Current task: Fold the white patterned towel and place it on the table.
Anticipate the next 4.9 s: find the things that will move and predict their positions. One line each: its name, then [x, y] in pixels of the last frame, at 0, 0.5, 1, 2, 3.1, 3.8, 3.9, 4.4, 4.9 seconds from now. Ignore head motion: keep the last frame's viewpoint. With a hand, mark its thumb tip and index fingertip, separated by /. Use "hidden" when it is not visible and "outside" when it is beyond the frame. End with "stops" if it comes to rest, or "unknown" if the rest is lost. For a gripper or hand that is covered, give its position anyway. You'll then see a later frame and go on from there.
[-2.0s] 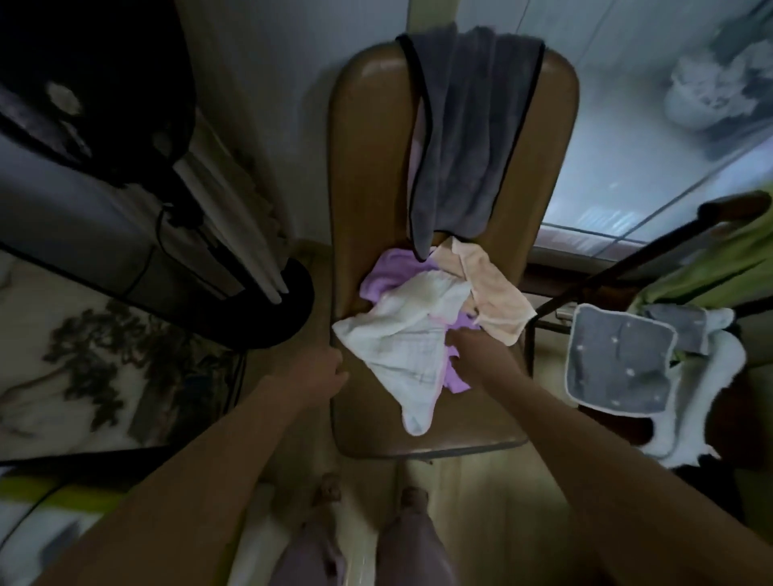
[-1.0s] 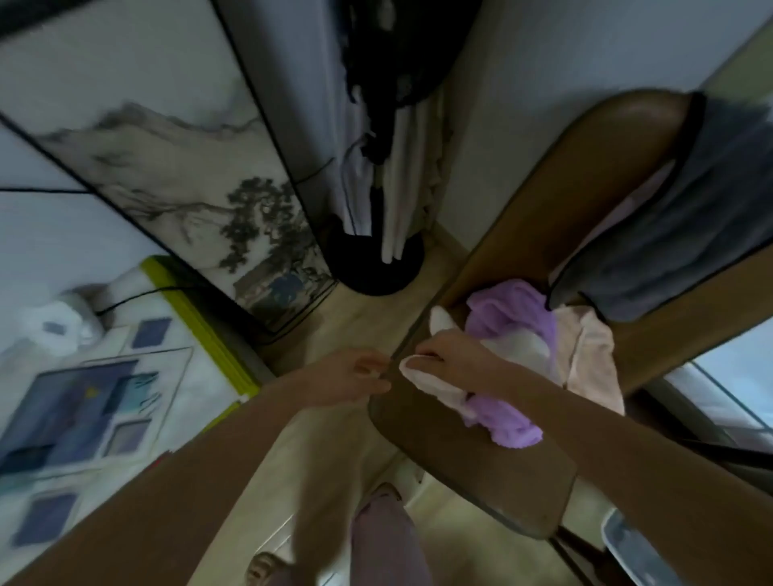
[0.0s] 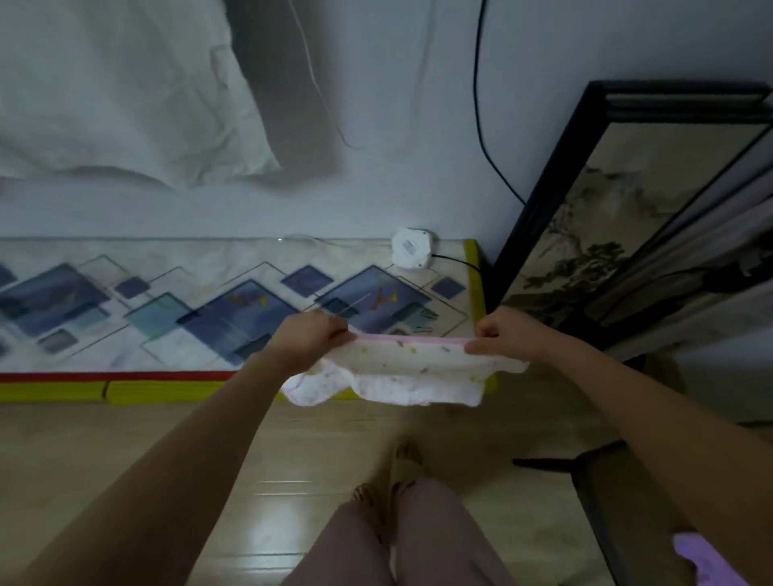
white patterned towel with pink trim: [405, 371] [414, 386] [379, 299] [373, 323] [383, 325] [359, 316] [345, 321] [328, 334] [326, 335]
left hand: [352, 329]/[339, 340] [323, 359]/[315, 376] [305, 263]/[304, 272] [390, 324]/[387, 331] [465, 354]/[459, 353] [384, 330]/[389, 332] [359, 331]/[364, 333] [287, 347]/[289, 349] [289, 346]/[288, 348]
right hand: [462, 348]/[492, 347] [464, 366]/[469, 369] [441, 269]/[446, 280] [444, 322]/[447, 320] [466, 313]/[470, 314] [396, 287]/[395, 286] [372, 288]/[372, 287] [302, 300]/[300, 303] [302, 301]/[291, 303]

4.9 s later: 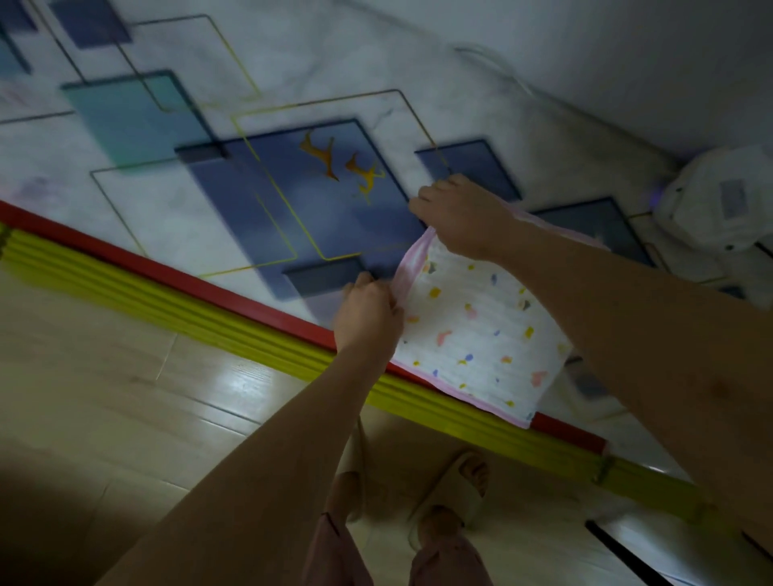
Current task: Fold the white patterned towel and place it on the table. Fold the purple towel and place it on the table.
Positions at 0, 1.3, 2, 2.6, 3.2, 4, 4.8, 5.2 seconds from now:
white patterned towel with pink trim: [481, 320] outside [741, 379] [602, 352] [555, 338] [544, 333] [558, 328] [579, 303]
left hand: [392, 304]/[386, 302] outside outside [556, 420]/[545, 416] [560, 294]/[549, 295] [561, 339]/[571, 312] [548, 364]/[536, 336] outside
right hand: [450, 220]/[425, 213] outside outside [688, 468]/[689, 466] [665, 331]/[662, 334] [575, 338]/[585, 306] [661, 407]/[654, 394] outside

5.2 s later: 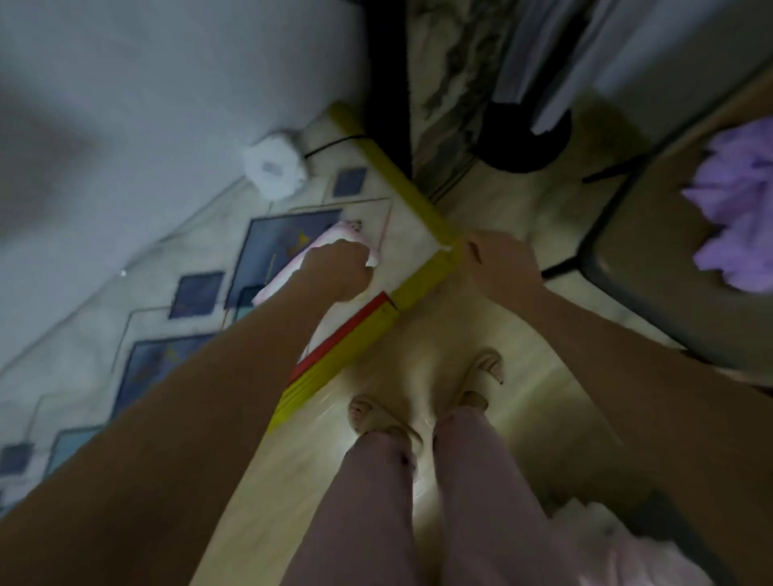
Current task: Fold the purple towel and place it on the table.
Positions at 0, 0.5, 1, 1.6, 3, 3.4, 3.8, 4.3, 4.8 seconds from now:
purple towel: [737, 205] [737, 205] [737, 205] outside outside outside outside outside outside
left hand: [373, 254]/[363, 252] [683, 233]/[659, 233] [738, 231]/[718, 230] outside outside outside outside unknown
right hand: [469, 242]/[473, 257] outside outside outside outside unknown

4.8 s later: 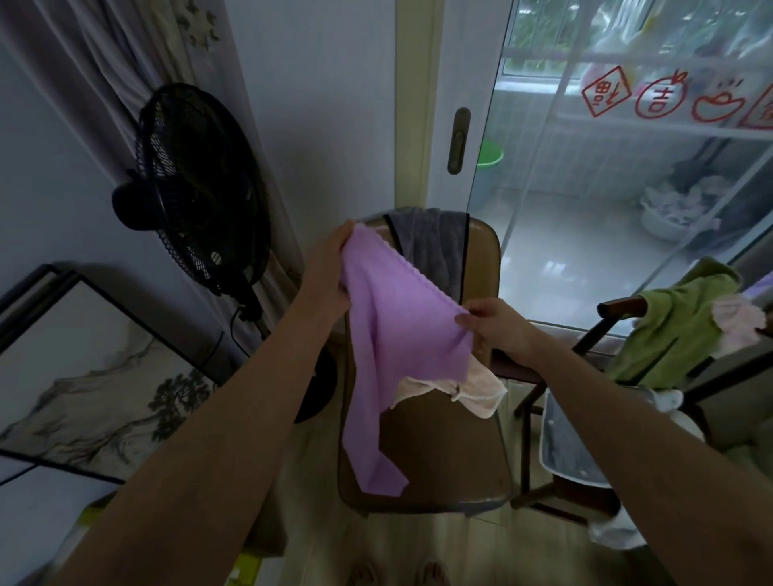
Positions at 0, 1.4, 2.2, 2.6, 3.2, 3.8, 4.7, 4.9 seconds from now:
purple towel: [396, 338] [430, 336] [436, 264] [427, 279] [429, 481] [427, 472] [426, 433] [427, 439]
left hand: [358, 226]/[368, 238] [358, 264]/[345, 269] [352, 102]/[359, 116] [307, 152]/[308, 176] [317, 450]/[308, 453] [337, 472]/[335, 482] [359, 364]/[361, 368] [373, 375]/[371, 375]
right hand: [456, 317]/[452, 328] [583, 265]/[566, 260] [577, 124]/[559, 140] [613, 159]/[590, 170] [561, 468]/[551, 463] [498, 471]/[503, 480] [456, 354]/[457, 356] [453, 367]/[455, 365]

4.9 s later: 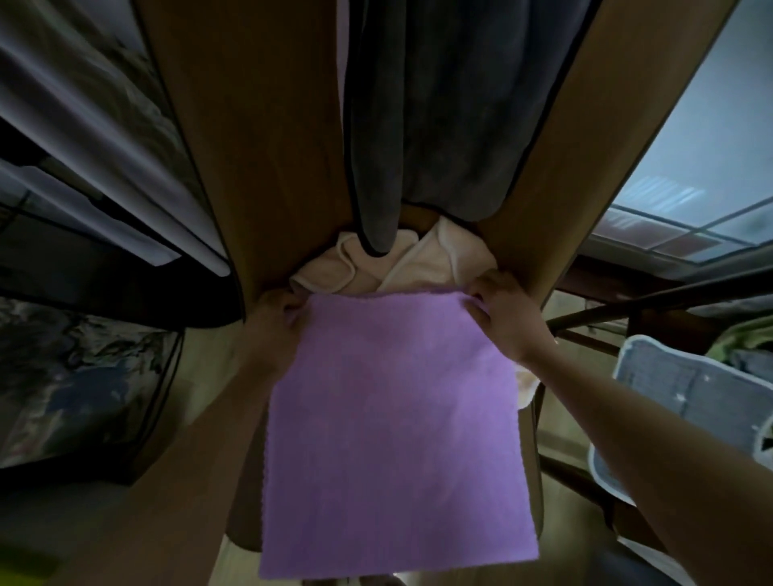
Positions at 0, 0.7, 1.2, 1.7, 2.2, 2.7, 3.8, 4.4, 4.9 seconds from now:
purple towel: [399, 435] [399, 431] [400, 438] [401, 443] [379, 422] hidden outside outside outside
left hand: [302, 308]/[299, 303] [300, 309]/[284, 306] [296, 325]/[288, 333] [303, 339]/[286, 354] [165, 295]/[167, 311] unknown
right hand: [468, 300]/[472, 295] [466, 309]/[473, 307] [499, 337]/[494, 320] [490, 329]/[492, 322] [574, 289]/[581, 283] unknown

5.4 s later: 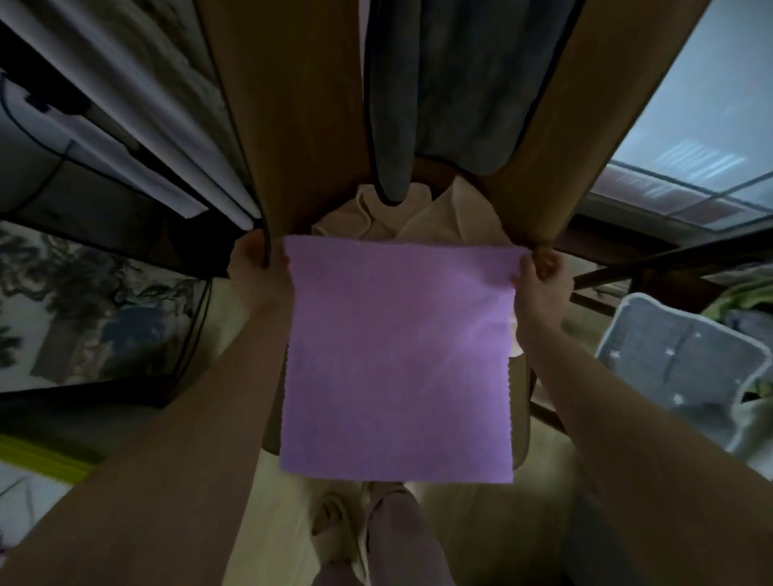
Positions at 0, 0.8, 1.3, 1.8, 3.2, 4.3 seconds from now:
purple towel: [399, 360] [399, 350] [399, 350] [400, 342] [394, 392] [397, 343]
left hand: [272, 239]/[266, 234] [366, 390]/[355, 354] [345, 487]/[347, 451] [339, 465]/[343, 448] [313, 459]/[278, 468] [365, 327]/[366, 294]
right hand: [528, 259]/[530, 255] [394, 394]/[403, 357] [420, 479]/[433, 448] [433, 460]/[433, 453] [483, 462]/[487, 469] [388, 327]/[388, 296]

